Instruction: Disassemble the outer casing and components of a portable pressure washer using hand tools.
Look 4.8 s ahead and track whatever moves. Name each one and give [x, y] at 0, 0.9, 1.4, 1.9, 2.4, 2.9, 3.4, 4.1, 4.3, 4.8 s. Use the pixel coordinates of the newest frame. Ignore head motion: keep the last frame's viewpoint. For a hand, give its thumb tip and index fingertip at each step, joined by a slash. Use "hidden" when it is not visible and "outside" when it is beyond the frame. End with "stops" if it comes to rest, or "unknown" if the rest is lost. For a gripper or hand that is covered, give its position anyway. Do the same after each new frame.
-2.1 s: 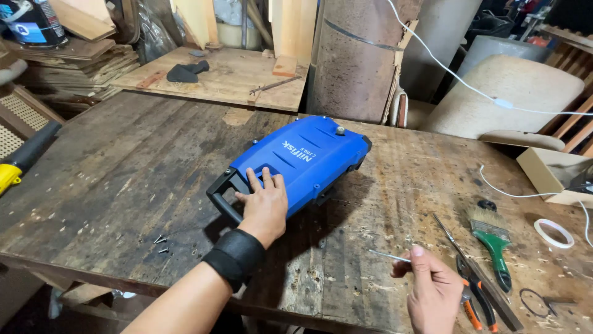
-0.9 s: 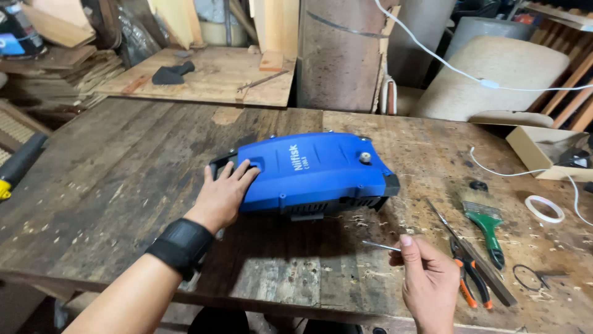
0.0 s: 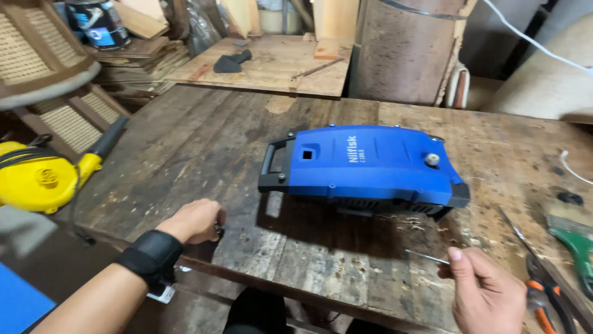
silver hex key: [428, 257] [426, 259] [435, 260] [430, 257] [425, 255] [416, 255] [410, 262] [349, 181] [335, 177] [332, 176]
small metal screw: [220, 228] [281, 206] [332, 186] [332, 185] [333, 183] [333, 184] [328, 188] stops
left hand: [214, 237]/[219, 224] [276, 215]/[277, 203] [320, 187]/[325, 183] [326, 179]/[332, 183] [327, 186]/[335, 181] [332, 188]/[335, 183] [333, 193]/[334, 185] stops
right hand: [454, 250]/[445, 262] [448, 254]/[450, 268] [461, 255]/[458, 271] [453, 252]/[451, 266] [450, 251]/[447, 262] [436, 251]/[434, 255] [428, 261]/[430, 262] [351, 167]/[359, 172] [334, 164]/[345, 162] [333, 162]/[340, 164]

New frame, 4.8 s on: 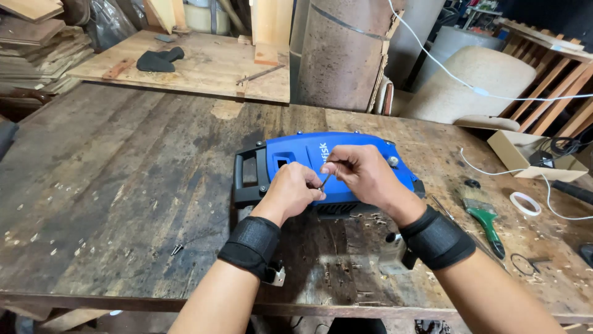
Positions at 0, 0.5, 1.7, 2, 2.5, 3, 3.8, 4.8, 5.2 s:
silver hex key: [325, 181] [330, 172] [330, 184] [328, 183] [345, 195] [319, 197] [312, 196] [323, 184] [328, 198]
right hand: [325, 168]/[331, 169] [333, 176]/[329, 175] [350, 192]/[336, 184] [349, 193]/[334, 183] [349, 209]/[339, 188] [319, 211]/[325, 176] [308, 207]/[331, 191] [324, 176]/[329, 173] [346, 218]/[332, 204]

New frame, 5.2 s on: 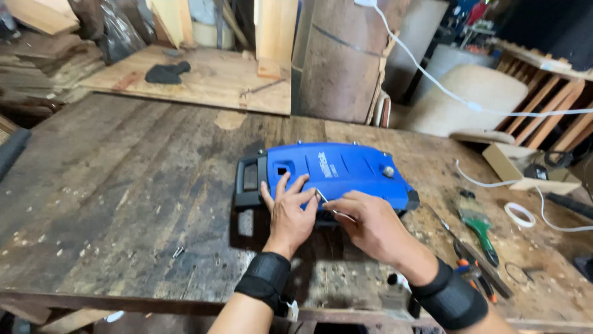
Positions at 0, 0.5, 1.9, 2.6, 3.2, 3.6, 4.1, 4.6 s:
silver hex key: [324, 199] [301, 179] [321, 179] [332, 190] [335, 199] [314, 202] [296, 191] [302, 184]
right hand: [342, 219]/[328, 205] [295, 189]/[294, 177] [318, 172]/[316, 165] [344, 193]/[343, 187] [343, 212]/[338, 197] [323, 220]/[316, 211] [296, 193]/[294, 184] [298, 177]/[300, 174]

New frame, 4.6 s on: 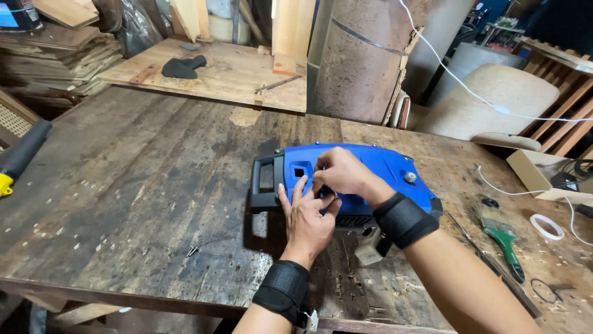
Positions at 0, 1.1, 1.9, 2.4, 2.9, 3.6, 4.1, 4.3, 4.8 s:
silver hex key: [320, 186] [335, 187] [339, 188] [341, 190] [344, 191] [347, 206] [327, 205] [323, 203] [319, 206]
left hand: [339, 204]/[337, 197] [341, 204]/[340, 201] [341, 219]/[338, 203] [342, 206]/[339, 201] [341, 205]/[340, 201] [338, 201]/[338, 199] [338, 205]/[340, 197] [335, 204]/[337, 202] [333, 204]/[335, 201]
right hand: [316, 179]/[318, 175] [331, 182]/[336, 171] [334, 182]/[342, 176] [336, 182]/[350, 180] [347, 186]/[364, 189] [350, 219]/[366, 223] [324, 220]/[331, 197] [316, 215]/[329, 180] [325, 206]/[326, 186]

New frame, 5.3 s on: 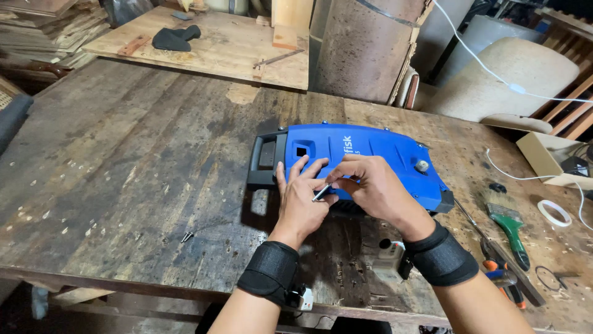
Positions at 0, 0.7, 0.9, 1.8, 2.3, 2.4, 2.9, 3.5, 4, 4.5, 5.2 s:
silver hex key: [322, 192] [323, 190] [325, 186] [320, 166] [327, 168] [331, 168] [333, 172] [334, 174] [337, 175] [340, 174] [352, 180]
left hand: [336, 199]/[337, 187] [332, 212]/[328, 182] [325, 201]/[327, 189] [315, 169]/[304, 156] [318, 172]/[306, 156] [321, 173]/[309, 159] [324, 174]/[308, 157] [320, 186]/[310, 160] [323, 191]/[310, 161] [312, 192]/[309, 158] [315, 192]/[308, 160]
right hand: [336, 185]/[330, 178] [336, 187]/[334, 181] [335, 184]/[334, 179] [339, 168]/[334, 167] [342, 164]/[331, 153] [342, 164]/[330, 151] [340, 165]/[329, 152] [341, 165]/[331, 153] [343, 166]/[334, 154] [355, 168]/[346, 157] [371, 198]/[366, 182]

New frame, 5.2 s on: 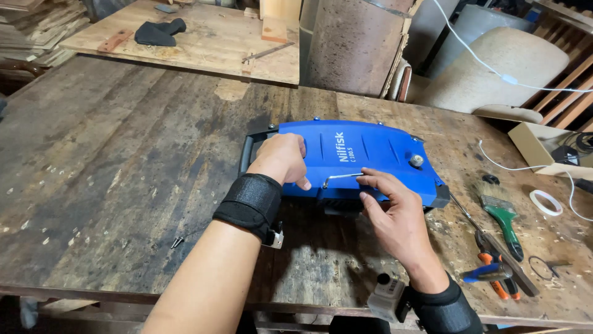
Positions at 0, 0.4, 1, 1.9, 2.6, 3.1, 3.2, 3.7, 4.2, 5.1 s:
silver hex key: [344, 176] [349, 185] [344, 193] [330, 199] [317, 180] [323, 162] stops
right hand: [363, 195]/[358, 178] [369, 210]/[366, 195] [363, 227]/[356, 209] [338, 196]/[335, 180] [328, 183]/[337, 178] [329, 174]/[330, 154] [328, 173]/[327, 149] [327, 177]/[315, 148] [327, 178]/[315, 151] [328, 188]/[312, 154]

